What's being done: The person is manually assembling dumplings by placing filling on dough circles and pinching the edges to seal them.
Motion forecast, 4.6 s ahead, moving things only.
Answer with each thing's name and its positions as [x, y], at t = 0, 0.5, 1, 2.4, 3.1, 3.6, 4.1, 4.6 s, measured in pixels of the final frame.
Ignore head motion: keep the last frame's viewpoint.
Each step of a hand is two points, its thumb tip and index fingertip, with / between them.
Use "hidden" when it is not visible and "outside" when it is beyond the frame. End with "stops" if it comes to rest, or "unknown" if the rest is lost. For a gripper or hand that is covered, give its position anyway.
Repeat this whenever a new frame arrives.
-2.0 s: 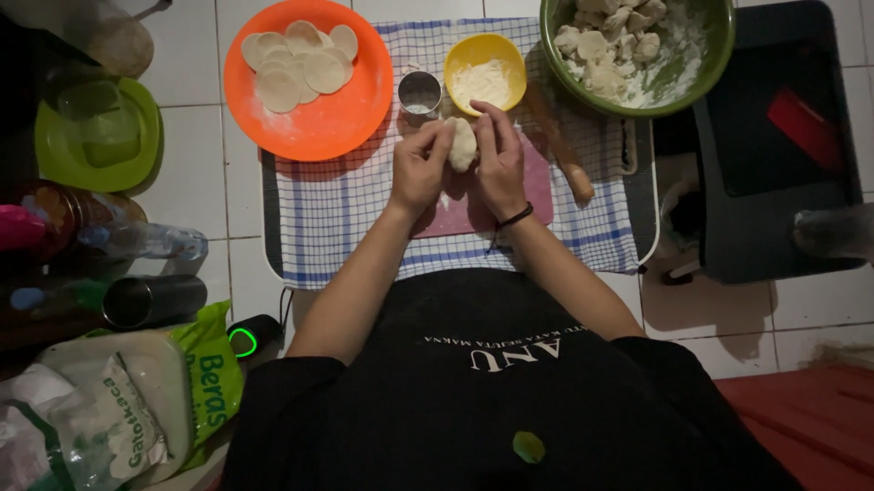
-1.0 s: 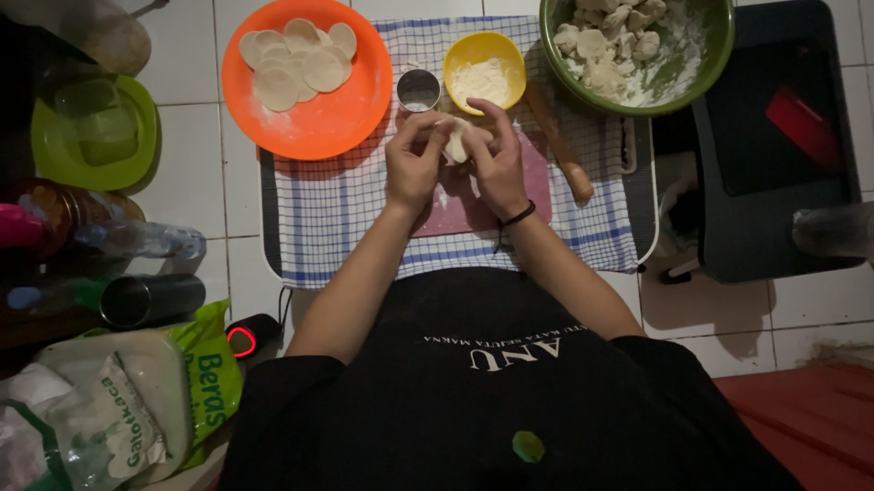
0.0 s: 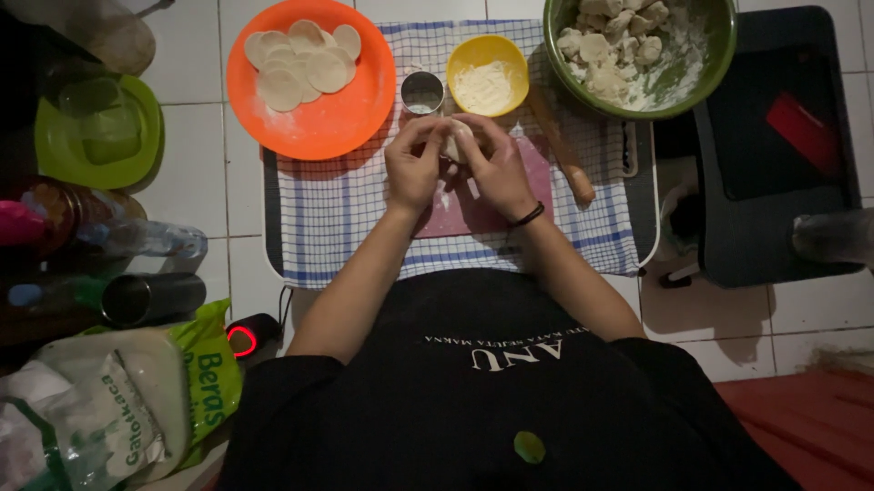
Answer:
piece of white dough: [452, 142] [458, 151] [475, 152] [491, 132] [468, 126] [470, 129] [470, 133] [470, 137]
left hand: [445, 127]/[451, 126] [456, 127]/[457, 132] [473, 134]/[481, 116] [481, 155]/[475, 147] [463, 136]/[464, 131] [458, 135]/[465, 122] [469, 144]/[468, 128] [468, 142]/[465, 132]
right hand: [452, 137]/[448, 121] [456, 141]/[448, 129] [492, 108]/[461, 109] [482, 143]/[496, 86] [471, 135]/[474, 99] [468, 135]/[473, 114] [469, 138]/[476, 123] [461, 146]/[474, 134]

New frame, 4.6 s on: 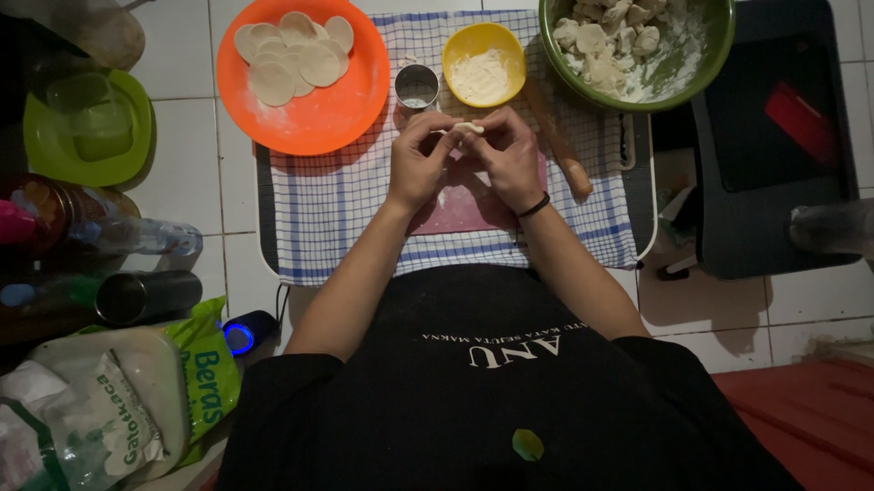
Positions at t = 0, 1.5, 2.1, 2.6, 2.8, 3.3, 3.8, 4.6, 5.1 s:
piece of white dough: [467, 130] [453, 140] [451, 139] [456, 139] [455, 140] [457, 143] [460, 140] [458, 145] [452, 150]
left hand: [465, 135]/[462, 125] [452, 130]/[457, 131] [457, 136]/[454, 140] [455, 129]/[458, 125] [451, 128]/[453, 125] [456, 129]/[457, 135] [458, 133]/[459, 141] [452, 140]/[455, 143] [453, 138]/[447, 148]
right hand: [458, 139]/[471, 127] [443, 153]/[458, 169] [443, 155]/[459, 168] [446, 151]/[459, 167] [441, 154]/[460, 168] [457, 145]/[460, 164] [447, 151]/[465, 170] [448, 154]/[463, 177] [458, 144]/[467, 174]

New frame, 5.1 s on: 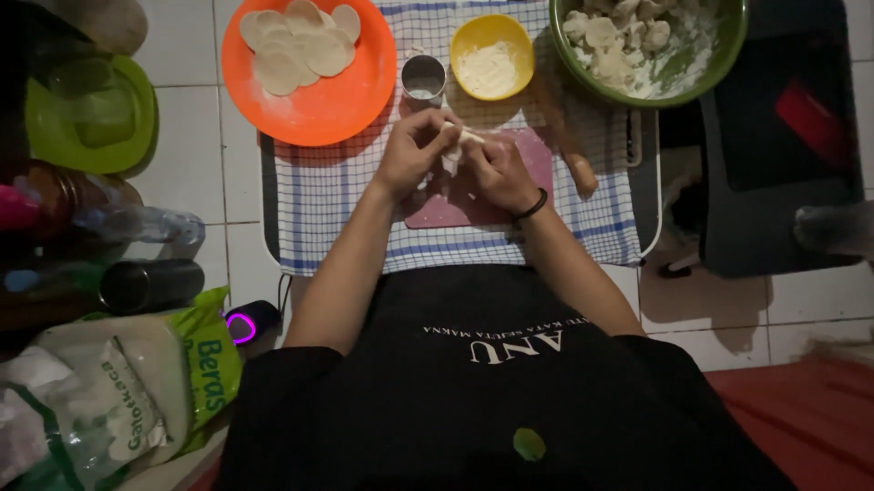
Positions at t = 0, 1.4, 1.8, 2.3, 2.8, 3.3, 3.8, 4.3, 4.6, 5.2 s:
left hand: [457, 132]/[451, 143] [459, 118]/[462, 155] [467, 120]/[459, 161] [458, 118]/[468, 155] [461, 118]/[467, 151] [463, 122]/[459, 157] [476, 126]/[466, 161] [462, 117]/[453, 158] [475, 124]/[456, 164] [447, 117]/[448, 167]
right hand: [462, 138]/[471, 169] [466, 117]/[472, 160] [462, 117]/[464, 162] [465, 117]/[459, 154] [461, 120]/[467, 160] [470, 117]/[482, 162] [478, 114]/[479, 161] [471, 116]/[477, 163] [474, 112]/[474, 158] [471, 120]/[476, 163]

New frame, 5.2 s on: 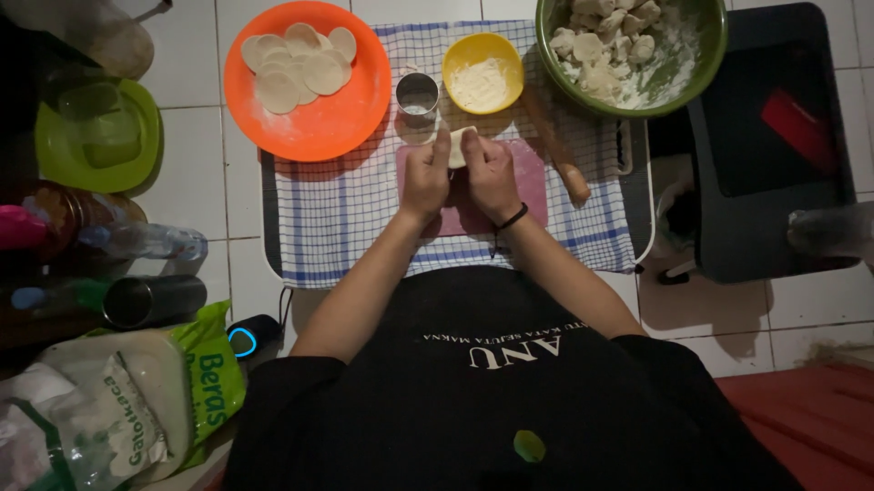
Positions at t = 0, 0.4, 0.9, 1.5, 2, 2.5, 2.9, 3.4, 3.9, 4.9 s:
left hand: [443, 130]/[445, 178] [438, 128]/[453, 176] [434, 131]/[453, 179] [448, 132]/[455, 181] [452, 126]/[448, 176] [438, 125]/[442, 178] [429, 124]/[444, 172] [425, 128]/[450, 173] [432, 127]/[443, 171] [436, 126]/[447, 163]
right hand: [465, 132]/[472, 174] [481, 124]/[477, 168] [477, 127]/[476, 172] [460, 135]/[472, 176] [455, 139]/[466, 175] [447, 144]/[457, 180] [446, 146]/[458, 177] [444, 145]/[458, 176] [450, 149]/[456, 179] [455, 139]/[460, 172]

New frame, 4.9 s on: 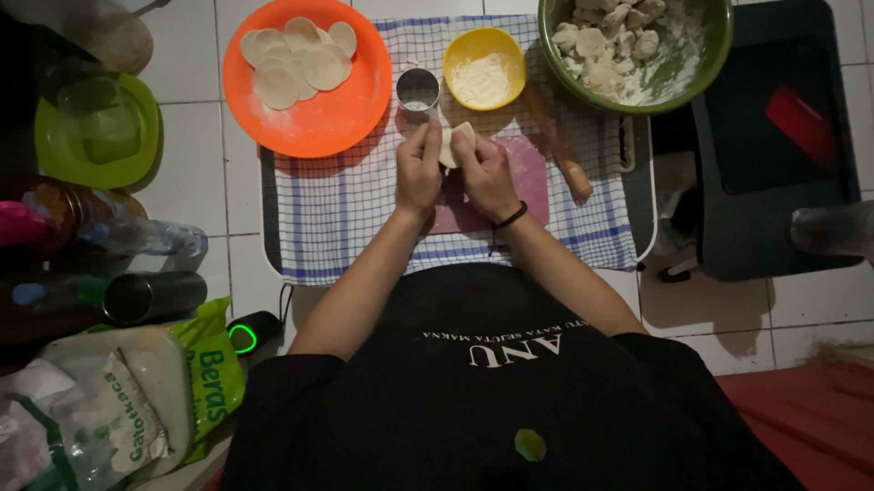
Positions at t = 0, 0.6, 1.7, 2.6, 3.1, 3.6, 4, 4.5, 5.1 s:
piece of white dough: [452, 145] [453, 147] [570, 352] hidden hidden hidden [536, 76] [458, 144] [460, 155]
left hand: [437, 122]/[448, 159] [451, 125]/[459, 151] [560, 351]/[562, 340] [493, 67]/[468, 59] [500, 71]/[479, 64] [535, 81]/[507, 75] [536, 82]/[519, 74] [462, 148]/[460, 138] [461, 157]/[459, 153]
right hand: [456, 135]/[462, 169] [466, 130]/[462, 169] [379, 212]/[369, 211] [257, 453]/[219, 436] [235, 460]/[254, 429] [234, 439]/[227, 430] [239, 464]/[230, 462] [463, 198]/[451, 204] [451, 167]/[450, 156]

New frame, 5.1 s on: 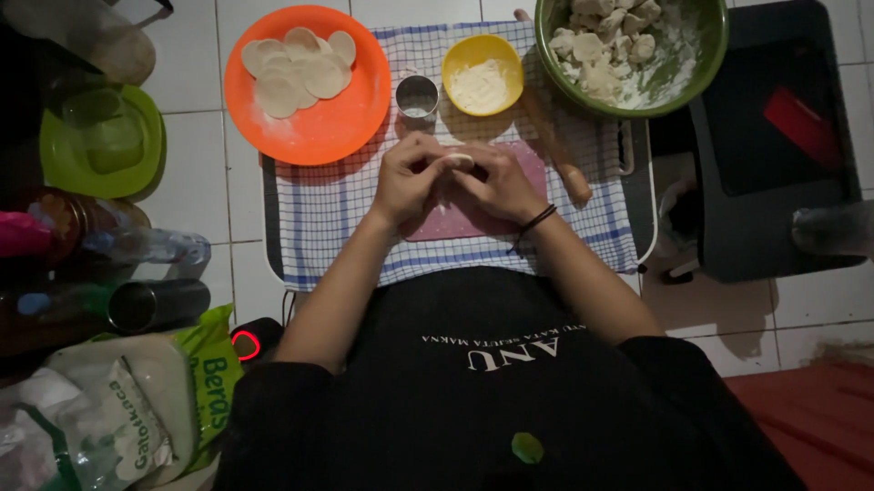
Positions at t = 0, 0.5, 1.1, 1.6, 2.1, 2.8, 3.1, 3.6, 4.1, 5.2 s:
piece of white dough: [457, 161] [452, 167] [452, 159] [453, 162] [453, 164] [451, 167] [453, 167] [447, 161] [451, 168] [458, 183]
left hand: [459, 163]/[457, 160] [462, 174]/[450, 168] [444, 145]/[441, 147] [465, 152]/[462, 156] [454, 158]/[446, 158] [460, 170]/[451, 162] [458, 168]/[449, 158] [453, 160]/[447, 159] [447, 153]/[443, 170] [455, 162]/[451, 173]
right hand: [449, 173]/[448, 163] [446, 183]/[453, 185] [471, 149]/[467, 163] [462, 165]/[462, 158] [453, 172]/[455, 164] [445, 182]/[457, 180] [439, 180]/[456, 187] [443, 182]/[460, 190] [443, 191]/[461, 198] [460, 165]/[475, 190]

